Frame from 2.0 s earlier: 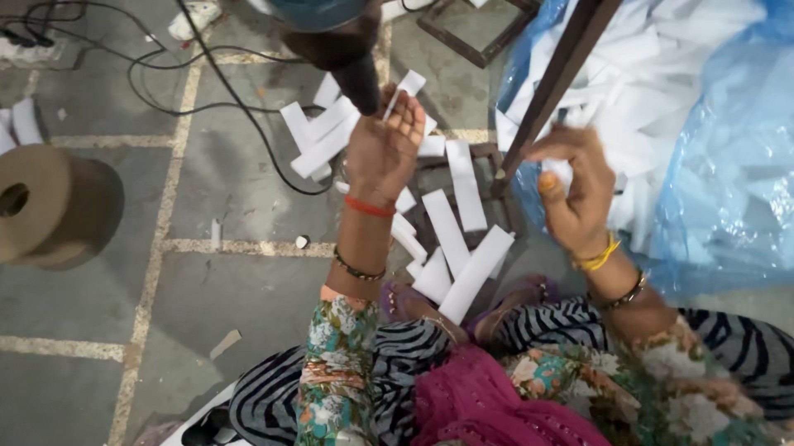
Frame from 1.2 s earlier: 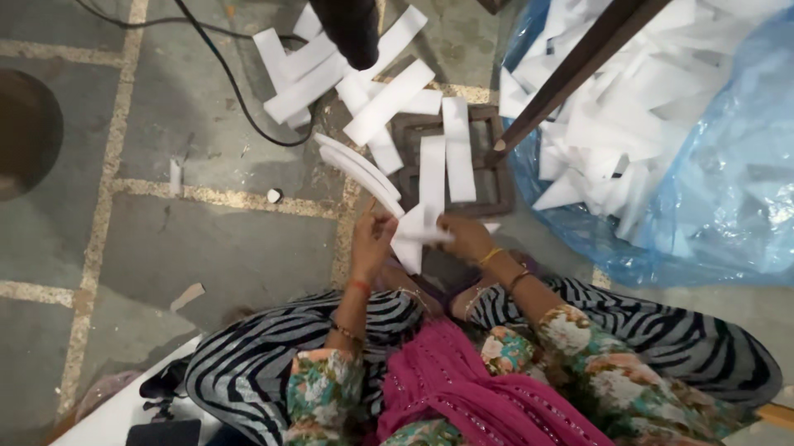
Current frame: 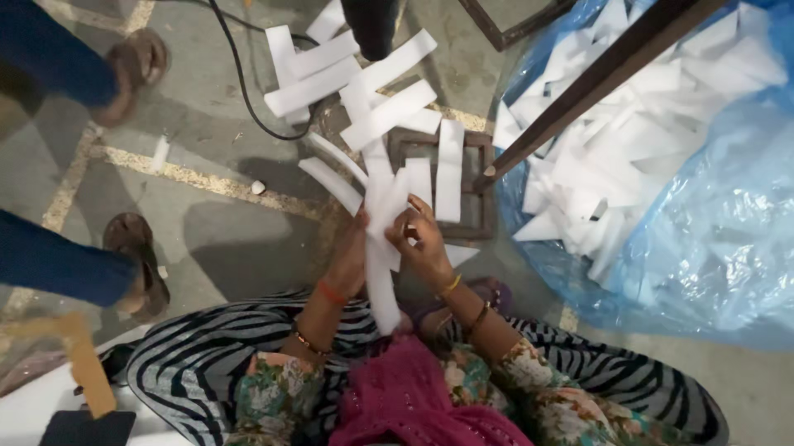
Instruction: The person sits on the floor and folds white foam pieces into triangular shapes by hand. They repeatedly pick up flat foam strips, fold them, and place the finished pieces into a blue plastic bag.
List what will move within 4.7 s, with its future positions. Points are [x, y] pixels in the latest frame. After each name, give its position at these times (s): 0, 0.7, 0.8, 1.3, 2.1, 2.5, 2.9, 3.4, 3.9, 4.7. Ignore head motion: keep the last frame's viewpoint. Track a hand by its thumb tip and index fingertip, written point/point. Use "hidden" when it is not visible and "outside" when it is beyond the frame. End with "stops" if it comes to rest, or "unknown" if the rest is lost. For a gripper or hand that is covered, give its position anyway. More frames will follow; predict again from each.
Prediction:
long white foam strip: [380, 258] [371, 268] [365, 269] [362, 274] [367, 279] [375, 281] [375, 283] [377, 293] [376, 227] [366, 221]
white foam triangle: [395, 211] [362, 264] [350, 266] [321, 291] [325, 301] [346, 303] [353, 315] [370, 317] [366, 244] [341, 212]
left hand: [366, 220]/[378, 197] [360, 223]/[366, 192] [358, 230]/[362, 197] [364, 243]/[353, 203] [364, 245]/[368, 200] [346, 246]/[377, 196] [339, 253]/[375, 193] [387, 263]/[376, 202] [312, 163]/[381, 116] [288, 122]/[351, 73]
right hand: [387, 232]/[397, 226] [403, 247]/[403, 207] [399, 246]/[402, 207] [396, 253]/[404, 221] [408, 252]/[414, 214] [413, 247]/[422, 210] [415, 245]/[423, 209] [415, 250]/[422, 215] [414, 174]/[421, 131] [404, 133]/[402, 86]

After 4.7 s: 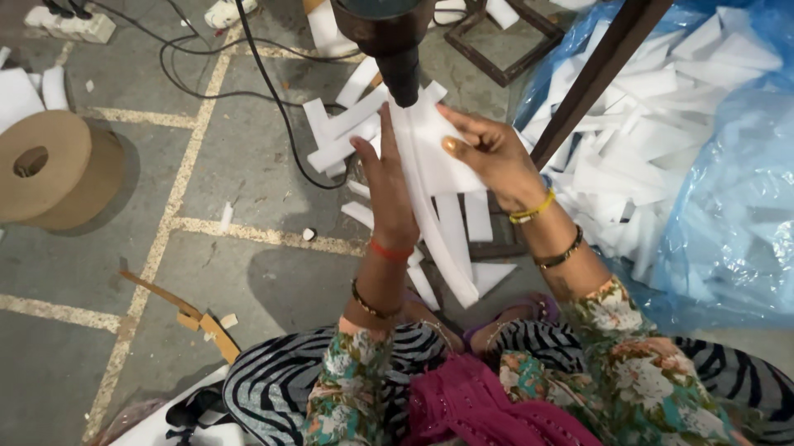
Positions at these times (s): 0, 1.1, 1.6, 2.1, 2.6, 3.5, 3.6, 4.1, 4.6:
long white foam strip: [424, 211] [442, 279] [397, 287] [379, 282] [381, 257] [399, 257] [411, 257] [420, 265] [422, 272]
white foam triangle: [444, 157] [464, 261] [390, 237] [365, 260] [382, 247] [423, 264] [429, 272] [437, 292] [437, 295]
white foam triangle: [490, 275] [490, 275] [490, 275] [477, 269] [470, 301] [474, 221] [464, 232] [452, 234] [448, 239]
left hand: [354, 141]/[394, 101] [452, 264]/[427, 211] [375, 226]/[396, 214] [337, 255]/[364, 242] [373, 241]/[385, 231] [388, 242]/[371, 214] [403, 243]/[383, 205] [418, 244]/[402, 210] [425, 248]/[408, 214]
right hand: [441, 144]/[436, 107] [470, 264]/[470, 224] [481, 229]/[475, 216] [479, 280]/[485, 252] [461, 297]/[447, 284] [476, 250]/[480, 206] [467, 255]/[471, 206] [449, 265]/[456, 211] [453, 257]/[458, 211]

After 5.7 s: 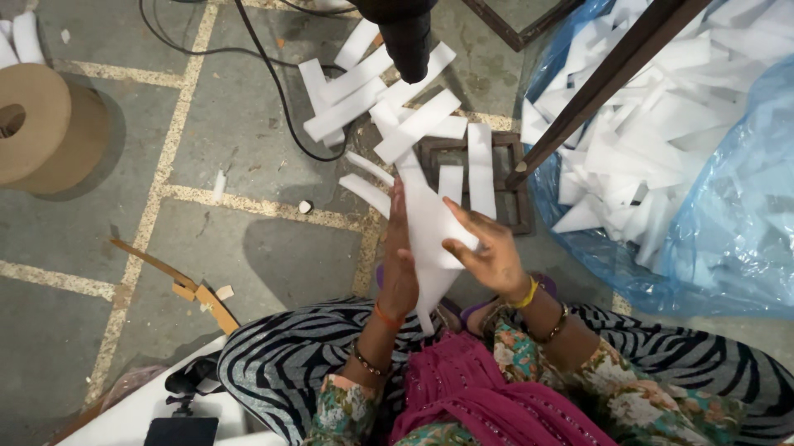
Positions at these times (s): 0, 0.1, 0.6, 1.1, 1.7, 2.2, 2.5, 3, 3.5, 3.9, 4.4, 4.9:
long white foam strip: [414, 254] [414, 255] [408, 185] [415, 131] [415, 217] [435, 250] [435, 236] [451, 247] [490, 221] [469, 227] [476, 204] [467, 211]
white foam triangle: [433, 282] [433, 281] [441, 210] [456, 129] [456, 243] [460, 278] [448, 259] [459, 288] [452, 232] [431, 229] [443, 229] [446, 225]
white foam triangle: [435, 230] [434, 226] [435, 136] [446, 38] [443, 163] [449, 222] [461, 203] [410, 262] [483, 175] [459, 186] [459, 184] [453, 184]
left hand: [402, 250]/[400, 188] [395, 245]/[402, 180] [347, 141]/[391, 84] [299, 14]/outside [363, 184]/[381, 111] [431, 242]/[408, 183] [430, 224]/[415, 179] [389, 249]/[409, 227] [422, 224]/[400, 202] [428, 237]/[415, 219] [431, 227]/[421, 199] [436, 222]/[425, 196]
right hand: [443, 244]/[447, 199] [444, 237]/[447, 193] [443, 147]/[448, 97] [441, 21]/outside [449, 175]/[443, 118] [458, 237]/[452, 189] [474, 222]/[484, 171] [467, 237]/[473, 170] [507, 205]/[542, 171] [489, 206]/[503, 178] [475, 221]/[486, 193] [470, 224]/[475, 195]

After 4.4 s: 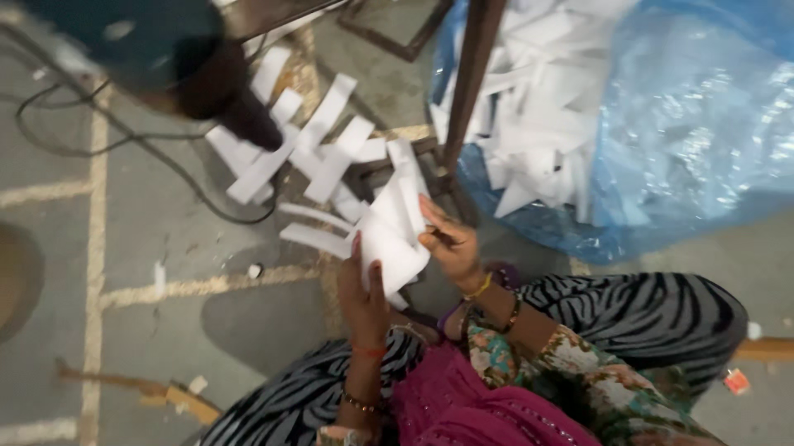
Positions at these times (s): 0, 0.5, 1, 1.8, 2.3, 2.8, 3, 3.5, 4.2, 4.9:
long white foam strip: [414, 223] [405, 234] [406, 244] [413, 240] [403, 231] [329, 159] [313, 143] [411, 252] [427, 269] [466, 308]
white foam triangle: [390, 256] [390, 254] [393, 253] [394, 247] [386, 236] [299, 165] [275, 152] [392, 261] [409, 273] [448, 317]
left hand: [375, 261]/[358, 235] [377, 255]/[360, 233] [388, 257]/[364, 226] [387, 251]/[369, 223] [376, 241]/[358, 212] [280, 156]/[250, 116] [248, 123]/[210, 74] [389, 252]/[357, 217] [406, 262]/[385, 230] [463, 301]/[454, 261]
right hand: [420, 237]/[422, 208] [415, 243]/[411, 215] [417, 243]/[408, 218] [434, 235]/[411, 207] [432, 219]/[396, 197] [395, 125]/[314, 107] [387, 90]/[286, 72] [410, 251]/[406, 209] [440, 284]/[425, 238] [458, 255]/[420, 209]

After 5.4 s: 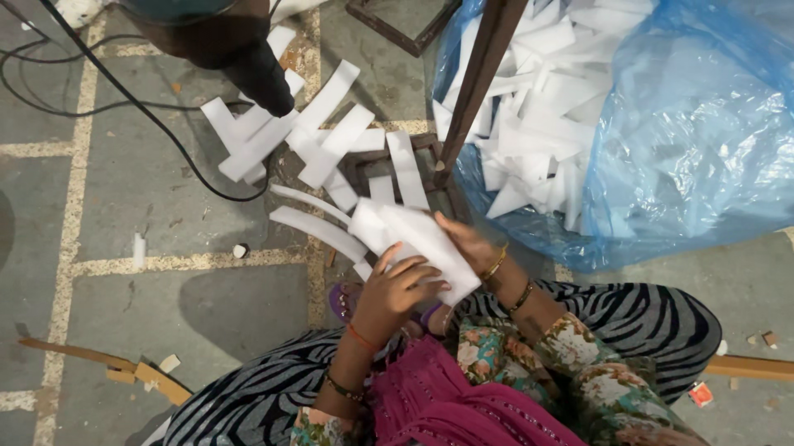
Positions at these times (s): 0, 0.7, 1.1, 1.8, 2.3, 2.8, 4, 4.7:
long white foam strip: [428, 245] [424, 231] [425, 240] [423, 242] [424, 247] [423, 247] [432, 256] [381, 184]
white foam triangle: [395, 242] [400, 253] [408, 251] [408, 252] [407, 256] [406, 253] [413, 261] [357, 192]
left hand: [423, 289]/[443, 285] [388, 249]/[373, 226] [397, 248]/[383, 221] [399, 251]/[383, 223] [398, 252]/[382, 227] [401, 253]/[383, 225] [394, 254]/[386, 231] [341, 180]/[331, 151]
right hand: [438, 210]/[407, 222] [438, 227]/[426, 206] [435, 230]/[428, 208] [428, 233]/[422, 215] [424, 236]/[418, 218] [428, 240]/[421, 214] [449, 243]/[420, 221] [430, 173]/[378, 151]

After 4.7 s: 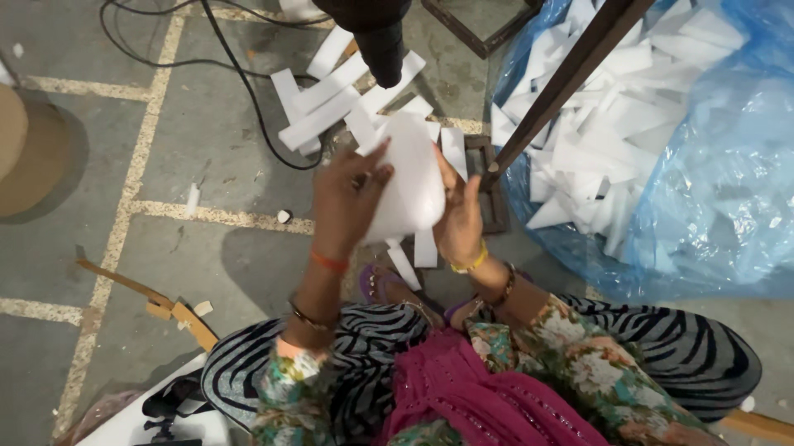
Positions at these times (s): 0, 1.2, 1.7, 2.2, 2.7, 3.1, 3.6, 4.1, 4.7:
long white foam strip: [428, 180] [452, 262] [484, 288] [484, 277] [442, 261] [416, 246] [425, 221] [428, 241] [414, 239]
white foam triangle: [403, 183] [436, 264] [463, 295] [463, 283] [429, 234] [414, 222] [421, 201] [439, 230] [420, 229]
white foam triangle: hidden hidden hidden hidden hidden [412, 256] [418, 231] [426, 255] hidden
left hand: [391, 170]/[386, 140] [430, 253]/[418, 229] [456, 276]/[448, 252] [459, 264]/[451, 238] [441, 261]/[431, 231] [421, 250]/[432, 236] [424, 254]/[388, 241] [451, 258]/[423, 223] [444, 245]/[423, 212]
right hand: [478, 176]/[428, 147] [454, 253]/[451, 221] [484, 264]/[456, 215] [513, 203]/[479, 197] [450, 257]/[445, 214] [453, 281]/[448, 208] [461, 224]/[466, 206] [438, 240]/[449, 222] [440, 256]/[446, 237]

